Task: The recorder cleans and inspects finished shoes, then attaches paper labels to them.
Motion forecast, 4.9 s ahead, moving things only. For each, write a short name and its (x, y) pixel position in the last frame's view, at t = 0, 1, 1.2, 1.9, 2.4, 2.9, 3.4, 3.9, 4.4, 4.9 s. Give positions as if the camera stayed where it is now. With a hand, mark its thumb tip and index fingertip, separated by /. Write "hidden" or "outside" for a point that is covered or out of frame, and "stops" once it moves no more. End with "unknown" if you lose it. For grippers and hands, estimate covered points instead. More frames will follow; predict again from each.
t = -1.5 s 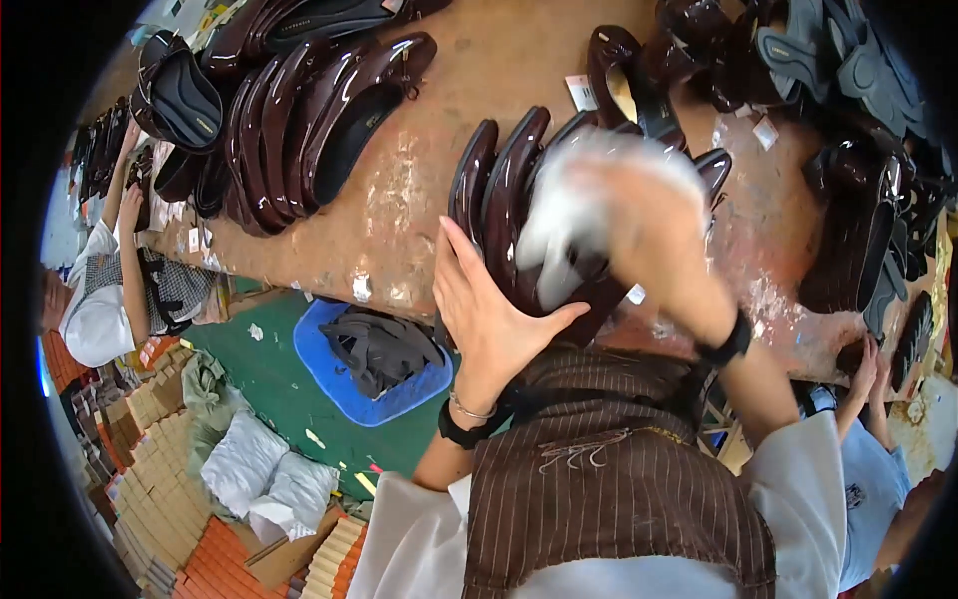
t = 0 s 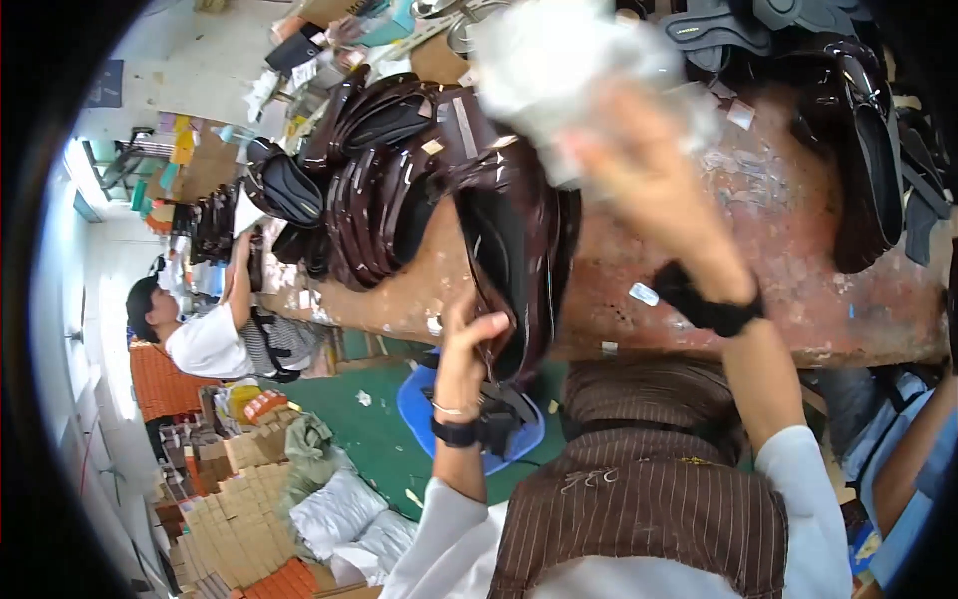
white cloth: (561, 75) (389, 109) (436, 78) (470, 112) stops
burgundy patent loafer: (494, 247) (384, 321) (458, 290) (461, 210) (520, 194) (491, 184) (503, 178) (516, 177) stops
burgundy patent loafer: (542, 247) (424, 297) (506, 276) (507, 210) (577, 212) (548, 190) hidden hidden hidden hidden
burgundy patent loafer: (563, 240) (460, 281) (537, 271) (544, 212) hidden hidden hidden hidden hidden hidden
burgundy patent loafer: hidden (494, 276) (565, 275) (571, 233) hidden hidden hidden hidden hidden hidden
burgundy patent loafer: hidden (792, 241) (792, 241) (787, 209) (793, 222) (798, 234) stops
left hand: (496, 321)/(489, 282) (482, 393)/(485, 363) (503, 368)/(506, 340) (506, 298)/(485, 251) (514, 263)/(497, 228) (471, 228)/(466, 201) (477, 237)/(474, 198) (484, 229)/(479, 189) stops
right hand: (586, 167)/(556, 113) (385, 88)/(396, 88) (452, 95)/(473, 87) (808, 205)/(805, 192) (756, 119)/(758, 119) (718, 114)/(714, 95) (495, 269)/(471, 257) (517, 229)/(528, 232) (516, 226)/(527, 228) (513, 218)/(522, 218)

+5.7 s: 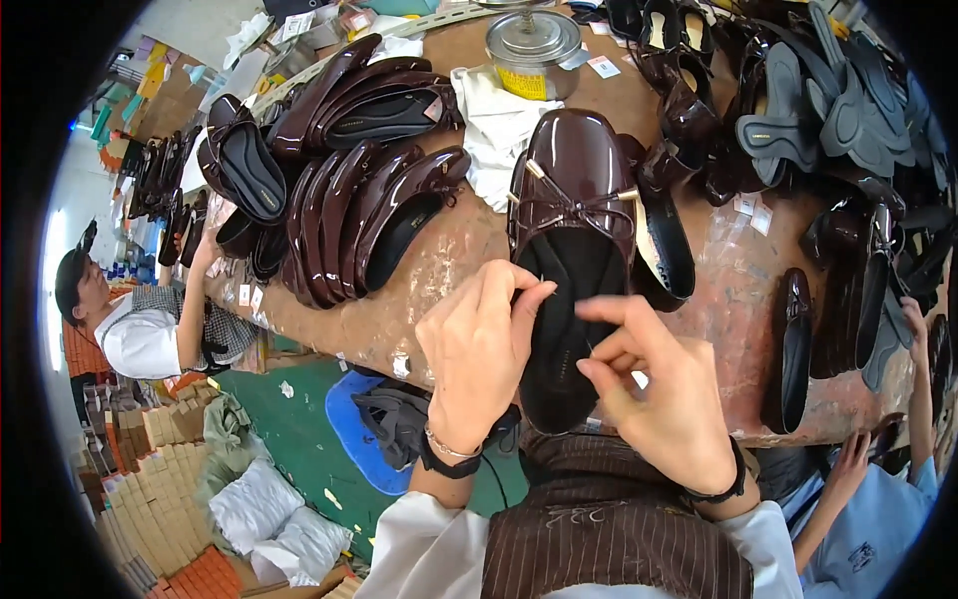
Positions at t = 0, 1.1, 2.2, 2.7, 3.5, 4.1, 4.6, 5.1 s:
burgundy patent loafer: (572, 258) (565, 249) (565, 249) (565, 249) (565, 249) (357, 107) (309, 139) (309, 139)
paper label: hidden (583, 389) hidden hidden hidden (364, 160) (305, 152) (305, 152)
left hand: (536, 287)/(519, 291) (504, 260)/(503, 265) (511, 321)/(505, 267) (504, 317)/(489, 267) (557, 319)/(523, 279) (300, 168)/(296, 183) (408, 333)/(364, 307) (522, 473)/(504, 456)
right hand: (587, 373)/(584, 323) (599, 389)/(555, 342) (559, 324)/(557, 313) (553, 330)/(550, 320) (561, 319)/(561, 300) (744, 348)/(740, 337) (725, 392)/(726, 383) (719, 435)/(713, 432)

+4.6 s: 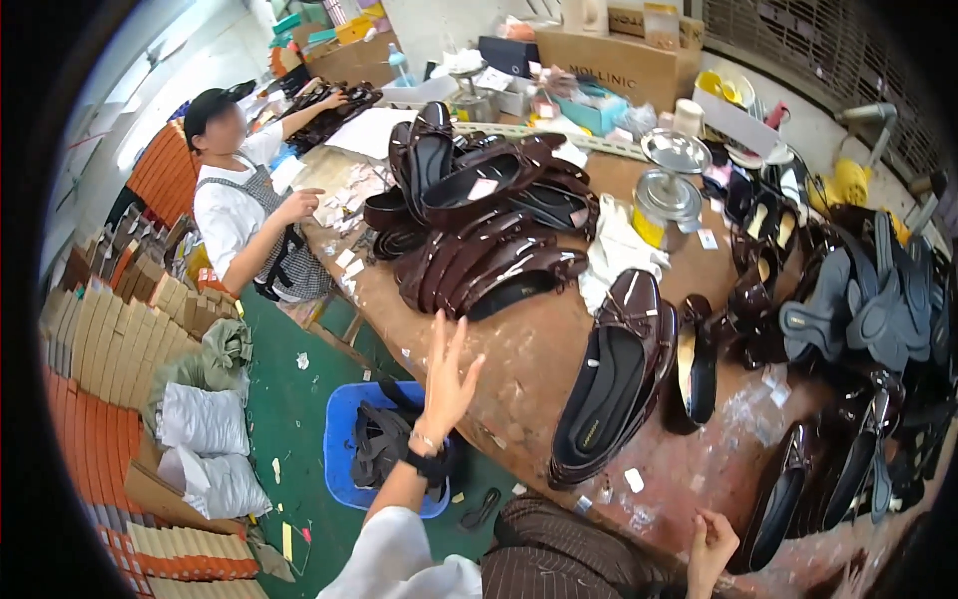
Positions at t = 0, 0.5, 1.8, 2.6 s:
left hand: (475, 362)/(455, 323) (475, 543)/(467, 523) (462, 593)/(458, 589) (425, 540)/(430, 545)
right hand: (699, 518)/(702, 513) (678, 562)/(673, 559) (852, 492)/(865, 466) outside/(839, 592)

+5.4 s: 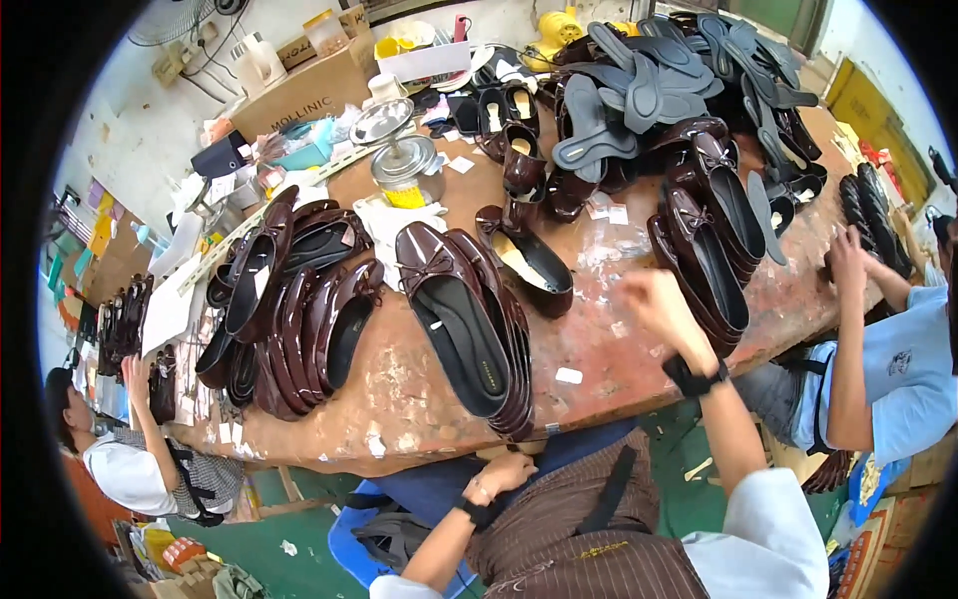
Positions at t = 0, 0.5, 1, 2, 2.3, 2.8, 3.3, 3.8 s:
burgundy patent loafer: (454, 319) (454, 319) (466, 346) (464, 334) (469, 339) (353, 316) stops
paper label: hidden hidden (572, 204) hidden hidden (527, 414) hidden hidden
left hand: (530, 473)/(532, 463) (470, 388)/(431, 354) (492, 424)/(485, 375) (462, 393)/(444, 345) (446, 367)/(444, 353) (433, 358)/(437, 354) (450, 383)/(440, 357) (453, 385)/(434, 360)
right hand: (628, 301)/(621, 295) (591, 237)/(590, 232) (592, 236)/(587, 226) (476, 364)/(482, 366) (471, 363)/(477, 361) (495, 386)/(486, 382) (459, 380)/(459, 364) (463, 389)/(473, 373)

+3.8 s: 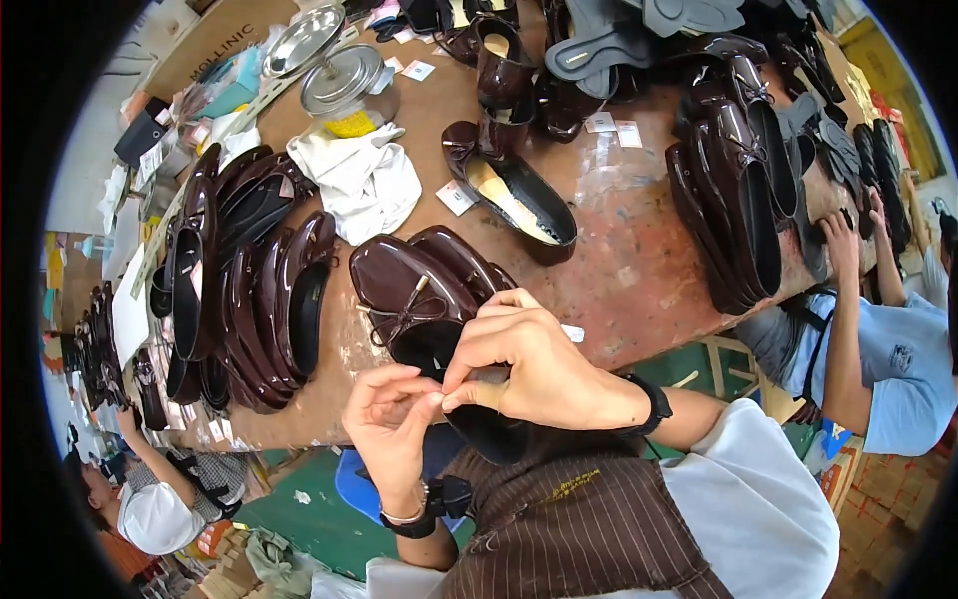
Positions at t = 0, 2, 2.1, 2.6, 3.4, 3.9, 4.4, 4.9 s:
burgundy patent loafer: (464, 270) (474, 323) (473, 321) (477, 320) (477, 326) stops
paper label: (600, 123) hidden hidden hidden hidden (523, 365) hidden hidden
left hand: (440, 392)/(411, 366) (451, 359)/(444, 329) (444, 351)/(441, 331) (449, 364)/(446, 327) (455, 351)/(446, 351) (444, 358)/(452, 343) (465, 373)/(453, 343) (463, 375)/(446, 351)
right hand: (455, 407)/(463, 386) (470, 342)/(473, 342) (470, 342)/(474, 341) (480, 348)/(482, 347) (482, 358)/(484, 351) (495, 369)/(485, 360) (477, 370)/(480, 355) (477, 375)/(486, 361)

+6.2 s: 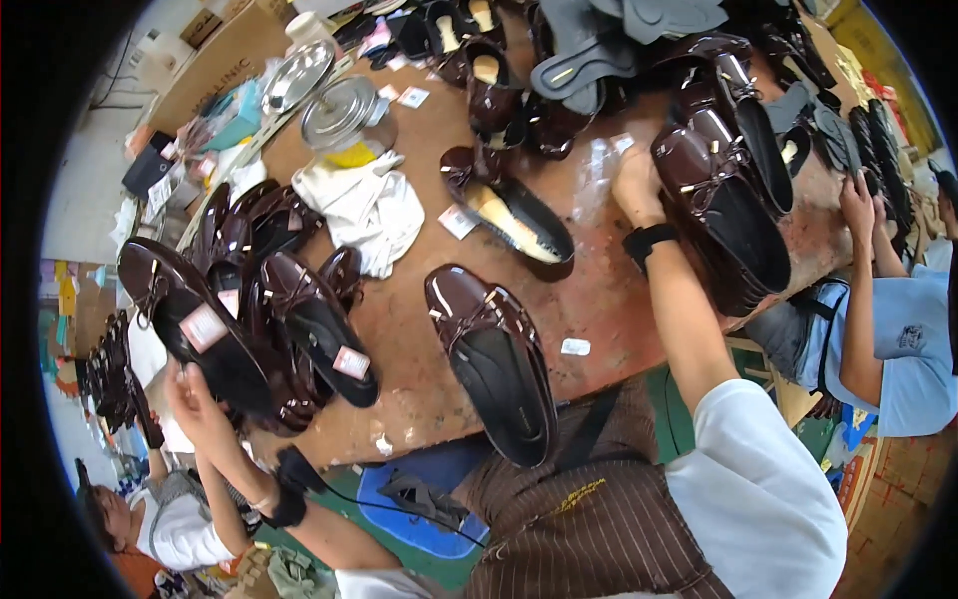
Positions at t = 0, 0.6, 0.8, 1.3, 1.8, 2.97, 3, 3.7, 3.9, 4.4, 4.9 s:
burgundy patent loafer: (210, 332) (210, 298) stops
burgundy patent loafer: (488, 364) (486, 361) (486, 362) (484, 361) (489, 357) (493, 346) stops
paper label: (623, 144) (605, 148) (598, 148) (597, 154) hidden hidden hidden hidden hidden hidden hidden
left hand: (198, 375)/(184, 368) (484, 400)/(475, 371) (481, 399)/(475, 371) (482, 398)/(474, 370) (475, 396)/(460, 363) (467, 358)/(453, 348) (467, 358)/(454, 349) (482, 378)/(472, 374) (474, 386)/(462, 374) (476, 386)/(458, 358) (466, 374)/(457, 362)
right hand: (621, 158)/(624, 150) (599, 165)/(620, 147) (608, 155)/(612, 150) (605, 193)/(614, 180) (587, 131)/(593, 129) (489, 371)/(481, 369) (489, 369)/(482, 368) (492, 365)/(496, 363) (489, 363)/(491, 360) stops

